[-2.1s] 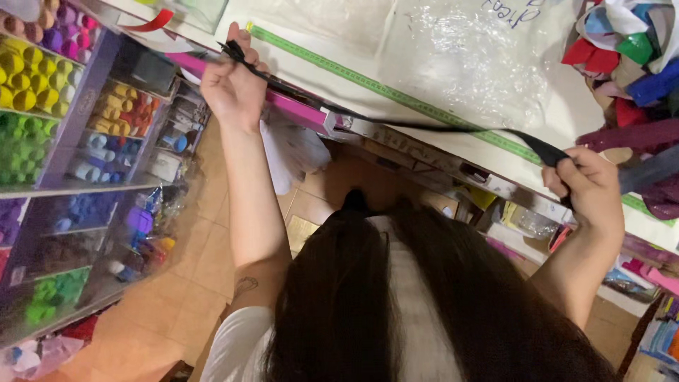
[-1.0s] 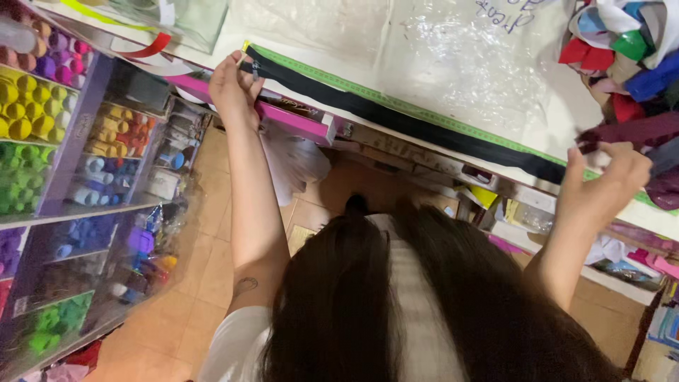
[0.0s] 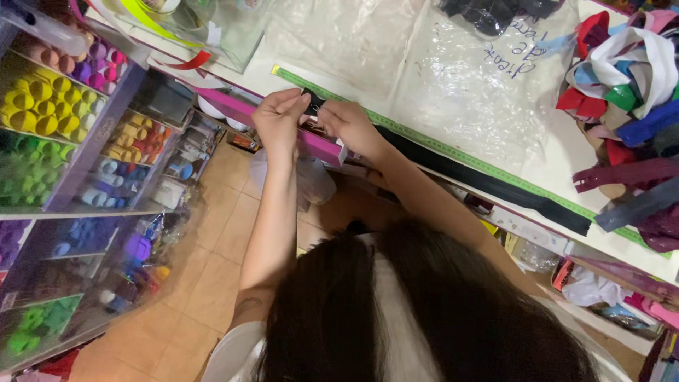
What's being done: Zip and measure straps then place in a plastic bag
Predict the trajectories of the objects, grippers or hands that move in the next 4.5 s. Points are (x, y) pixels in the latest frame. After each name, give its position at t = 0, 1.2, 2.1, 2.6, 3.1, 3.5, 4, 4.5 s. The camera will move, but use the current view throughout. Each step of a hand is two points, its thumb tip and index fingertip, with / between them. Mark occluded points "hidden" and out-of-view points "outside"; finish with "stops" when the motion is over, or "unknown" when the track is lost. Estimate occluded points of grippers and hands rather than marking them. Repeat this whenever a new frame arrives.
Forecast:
black zipper: (446, 168) (434, 160) (391, 145) (388, 134) (406, 138) (415, 148) (412, 148) (411, 140)
left hand: (309, 95)/(298, 91) (284, 62)/(287, 58) (447, 167)/(448, 149) (434, 145)/(435, 144) (366, 107)/(367, 107) (300, 80)/(299, 75) (277, 75)/(277, 74) (280, 63)/(279, 62)
right hand: (321, 109)/(320, 125) (511, 188)/(511, 208) (457, 183)/(461, 149) (450, 187)/(458, 159) (482, 193)/(477, 169) (525, 210)/(526, 210) (543, 209)/(552, 213) (557, 203)/(577, 202)

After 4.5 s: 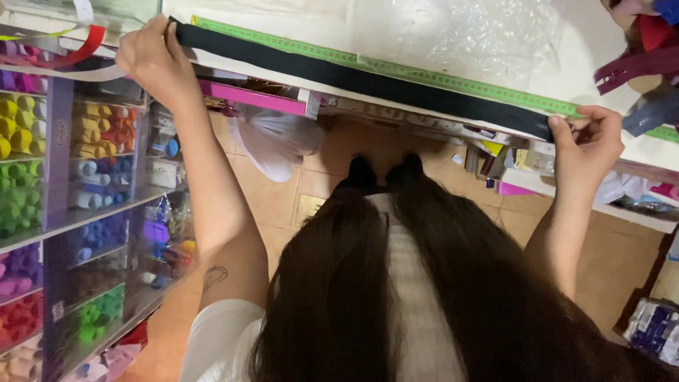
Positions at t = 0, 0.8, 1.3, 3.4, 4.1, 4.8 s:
black zipper: (364, 83) (378, 81) (377, 79) (384, 92) (379, 83) (382, 67)
left hand: (167, 22)/(166, 20) (187, 30)/(190, 29) (198, 41)/(198, 37) unknown
right hand: (557, 117)/(581, 112) (555, 110)/(586, 108) (564, 116)/(612, 99) (572, 154)/(588, 137) (412, 126)/(425, 101) (415, 90)/(418, 92)

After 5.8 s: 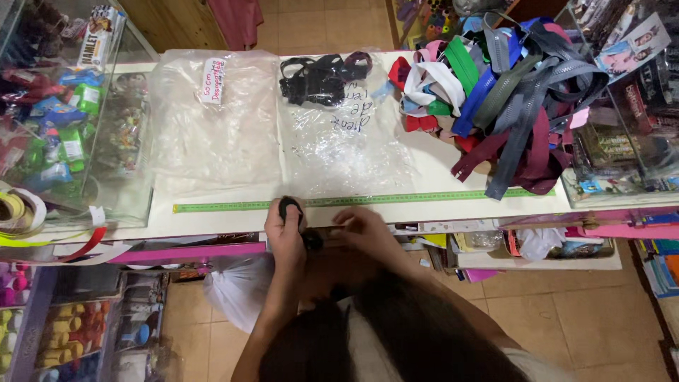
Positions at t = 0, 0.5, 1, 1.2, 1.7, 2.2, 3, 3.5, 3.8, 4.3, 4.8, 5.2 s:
black zipper: (296, 215) (340, 210) (350, 212) (335, 186) (359, 70) (354, 59) (361, 78) stops
blue-gray zipper: (523, 119) (523, 119) (523, 119) (523, 119) (523, 119) (523, 119) (523, 119) (523, 119) (523, 119) (529, 107) (516, 115) (525, 117)
dark gray zipper: hidden hidden hidden hidden hidden hidden hidden hidden hidden (584, 94) (528, 177) (509, 200)
left hand: (293, 201)/(302, 218) (350, 216)/(341, 201) (310, 193)/(294, 180) (302, 187)/(298, 192) (293, 187)/(290, 193) (292, 191)/(288, 195) (344, 202)/(321, 182) (440, 177)/(439, 163) (498, 138)/(499, 121) (521, 146)/(516, 128) (477, 140)/(475, 151) (483, 130)/(483, 129)
right hand: (333, 240)/(333, 235) (345, 237)/(346, 238) (354, 211)/(362, 210) (336, 185)/(342, 180) (348, 76)/(350, 79) (342, 60)/(348, 64) (337, 135)/(358, 109) (463, 186)/(450, 171) (536, 141)/(536, 131) (524, 148)/(527, 133) (549, 138)/(550, 123) (487, 200)/(514, 170)

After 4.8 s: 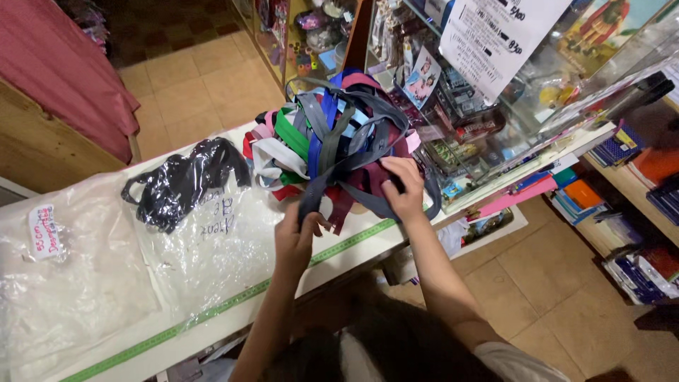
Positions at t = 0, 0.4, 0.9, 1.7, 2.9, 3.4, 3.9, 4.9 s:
blue-gray zipper: (355, 161) (360, 164) (369, 164) (381, 203) (256, 271) (216, 307) (223, 315) (228, 317)
dark gray zipper: (390, 210) (393, 227) (392, 216) (329, 236) stops
left hand: (315, 211)/(321, 218) (312, 204)/(314, 200) (330, 228)/(328, 219) (326, 252)/(325, 234) (214, 278)/(233, 294) outside outside outside
right hand: (382, 180)/(379, 166) (362, 247)/(373, 212) (387, 221)/(392, 217) (395, 198)/(394, 198) (244, 271)/(226, 264) (322, 257)/(295, 233) (320, 292)/(305, 251) outside

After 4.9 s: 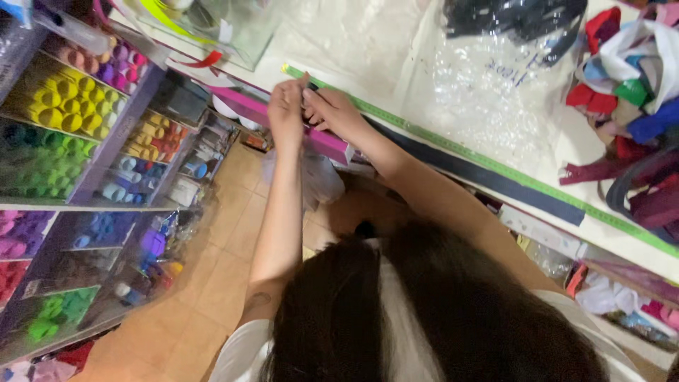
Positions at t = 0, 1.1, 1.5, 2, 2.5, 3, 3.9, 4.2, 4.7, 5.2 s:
blue-gray zipper: (440, 159) (483, 176) (478, 175) (470, 171) (455, 165) (449, 162) (432, 150) (403, 138) (405, 136) (399, 136)
left hand: (292, 83)/(299, 83) (339, 83)/(345, 83) (338, 77)/(341, 76) (327, 76)/(330, 76) (335, 86)/(324, 70) (325, 81)/(330, 88) (299, 70)/(308, 71) (282, 57)/(290, 51) (302, 56)/(267, 35) (395, 133)/(395, 123)
right hand: (307, 95)/(306, 111) (356, 103)/(352, 115) (362, 103)/(361, 117) (353, 100)/(363, 119) (342, 95)/(341, 106) (340, 100)/(343, 117) (364, 116)/(370, 126) (408, 139)/(418, 153) (417, 135)/(415, 147) (403, 139)/(397, 126)

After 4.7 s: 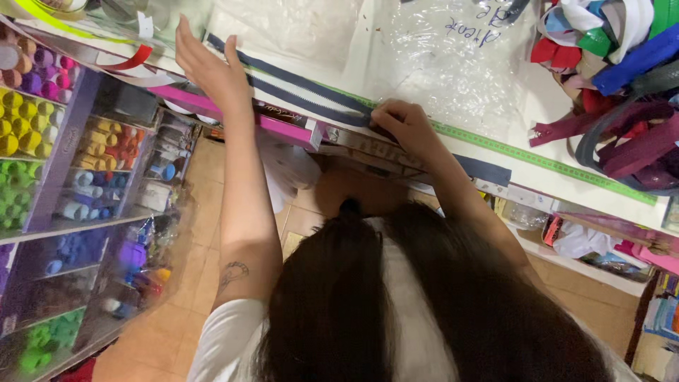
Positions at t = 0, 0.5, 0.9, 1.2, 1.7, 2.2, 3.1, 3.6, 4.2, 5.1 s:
blue-gray zipper: (361, 117) (354, 118) (340, 115) (361, 119) (348, 123) (373, 117) (374, 120) (375, 117) (373, 115) (390, 121)
left hand: (237, 38)/(188, 19) (350, 115)/(348, 104) (307, 94)/(305, 97) (230, 72)/(231, 70) (192, 85)/(202, 68) (210, 57)/(198, 43) (220, 60)/(212, 54) (213, 65)/(215, 49) (227, 59)/(227, 55) (238, 63)/(240, 58)
right hand: (374, 114)/(373, 127) (359, 121)/(350, 107) (358, 125)/(358, 116) (413, 142)/(412, 137) (474, 166)/(475, 162) (504, 164)/(509, 159) (511, 167)/(514, 161) (510, 165)/(513, 158) (509, 165)/(512, 158) (534, 165)/(539, 163)

